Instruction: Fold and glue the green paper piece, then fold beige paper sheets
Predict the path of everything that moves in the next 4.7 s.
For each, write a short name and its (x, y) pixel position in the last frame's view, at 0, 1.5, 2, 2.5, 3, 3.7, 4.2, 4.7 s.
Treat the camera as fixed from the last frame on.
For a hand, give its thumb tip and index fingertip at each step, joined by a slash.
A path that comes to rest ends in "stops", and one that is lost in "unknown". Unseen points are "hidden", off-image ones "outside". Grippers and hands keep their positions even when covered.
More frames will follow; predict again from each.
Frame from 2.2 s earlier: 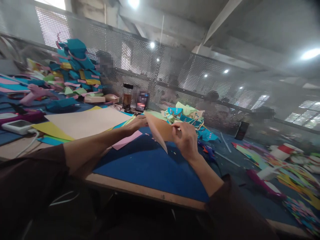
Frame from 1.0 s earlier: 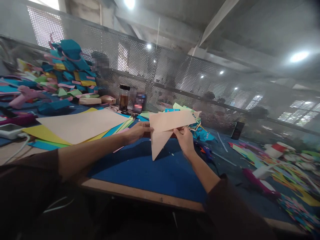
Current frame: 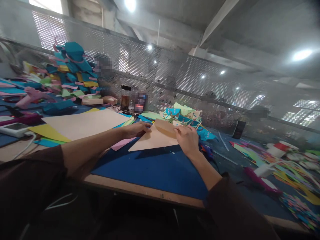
large beige paper sheet: (157, 137) (164, 153) (164, 153) (163, 153) (163, 153) (163, 153) (161, 151) (161, 151)
left hand: (153, 133)/(156, 131) (154, 141)/(158, 143) (154, 140)/(158, 142) (153, 139)/(157, 141) (154, 139)/(156, 140) (154, 139)/(157, 140) (155, 141)/(158, 141) (155, 141)/(157, 140)
right hand: (176, 130)/(174, 131) (169, 137)/(171, 137) (170, 133)/(169, 133) (172, 136)/(169, 136) (171, 137)/(168, 137) (170, 136)/(169, 135) (170, 136)/(169, 137) (171, 138)/(168, 138)

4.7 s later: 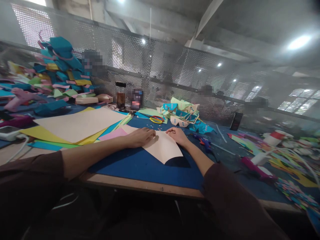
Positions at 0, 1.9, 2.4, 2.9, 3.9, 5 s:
large beige paper sheet: (159, 147) (157, 148) (158, 149) (157, 150) (156, 152) (155, 153)
left hand: (153, 137)/(155, 136) (154, 142)/(157, 142) (154, 144)/(155, 143) (157, 148)/(158, 140) unknown
right hand: (169, 134)/(166, 134) (167, 137)/(165, 136) (168, 138)/(166, 138) (167, 141)/(164, 139) (168, 143)/(164, 142) (170, 146)/(165, 145)

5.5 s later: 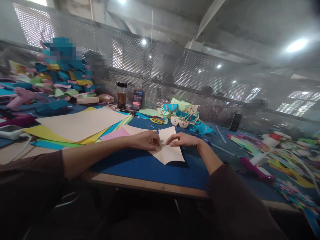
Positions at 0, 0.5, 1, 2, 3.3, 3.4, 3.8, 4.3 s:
large beige paper sheet: (155, 153) (156, 154) (155, 155) (140, 134) stops
beige paper strip: (171, 145) (172, 147) (172, 147) (173, 146) (173, 145) (173, 145) (173, 146) (172, 139)
left hand: (159, 150)/(159, 148) (160, 154)/(159, 148) (161, 154)/(159, 148) (163, 160)/(160, 148) (166, 163)/(161, 147) stops
right hand: (171, 146)/(167, 146) (171, 150)/(167, 148) (172, 150)/(168, 150) (174, 155)/(169, 152) (177, 159)/(168, 154) (177, 159)/(168, 154) (177, 159)/(169, 154) (174, 139)/(171, 137)

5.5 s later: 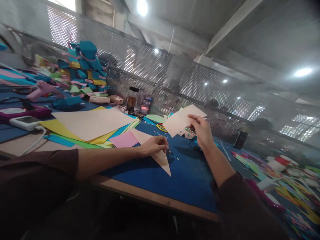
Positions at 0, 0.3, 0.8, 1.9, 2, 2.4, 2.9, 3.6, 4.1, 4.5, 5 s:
large beige paper sheet: (157, 155) (152, 144) (149, 141) (157, 150) (156, 149) (157, 146) (161, 142) (165, 139) stops
beige paper strip: (183, 120) (168, 108) (159, 119) (164, 121) stops
left hand: (169, 148)/(168, 147) (167, 149)/(167, 150) (165, 152)/(168, 154) (151, 140)/(150, 134) (149, 138)/(151, 134) (150, 132)/(154, 130) (155, 128)/(155, 127) stops
right hand: (189, 119)/(187, 116) (171, 109)/(171, 105) (162, 119)/(162, 119) (176, 144)/(173, 140) (178, 144)/(174, 140) (173, 146)/(172, 143) (172, 146)/(171, 149) (177, 142)/(176, 146) (177, 142)/(177, 146) (178, 140)/(179, 148) (177, 140)/(176, 146)

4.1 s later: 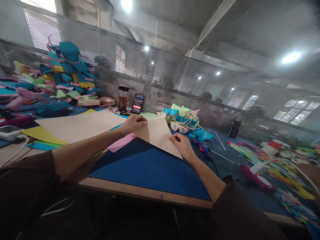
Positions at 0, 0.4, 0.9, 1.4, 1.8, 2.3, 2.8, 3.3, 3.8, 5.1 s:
large beige paper sheet: (158, 135) (158, 136) (157, 136) (158, 137) (157, 138) (156, 139) (155, 140) (156, 142) (155, 143) (149, 146)
left hand: (147, 123)/(147, 124) (147, 123)/(147, 124) (147, 123)/(147, 125) (150, 123)/(149, 127) (152, 126)/(149, 129) (155, 130)/(152, 132) (157, 130)/(154, 133) (159, 130)/(150, 135) (159, 131)/(157, 135) (157, 130)/(155, 134)
right hand: (170, 137)/(170, 141) (170, 135)/(172, 143) (170, 135)/(169, 141) (172, 134)/(172, 138) (172, 134)/(172, 137) (172, 136)/(171, 136) (173, 135)/(172, 136) (173, 135)/(172, 136) (171, 135)/(171, 135) (174, 135)/(174, 135)

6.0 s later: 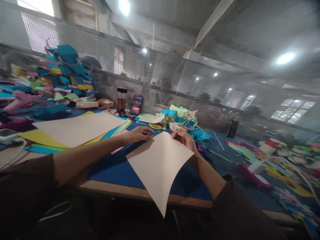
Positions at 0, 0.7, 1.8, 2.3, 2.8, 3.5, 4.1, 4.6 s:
large beige paper sheet: (161, 165) (156, 168) (155, 184) (155, 188) (155, 191) stops
left hand: (154, 139)/(155, 135) (153, 138)/(156, 131) (157, 140)/(156, 140) (159, 144)/(156, 143) (158, 143)/(156, 146) (156, 143)/(155, 146) (154, 144)/(155, 146) (153, 145)/(153, 147)
right hand: (178, 133)/(175, 137) (171, 134)/(171, 139) (164, 143)/(166, 146) (158, 138)/(159, 139) (158, 140)/(158, 141) (159, 143)/(158, 142) stops

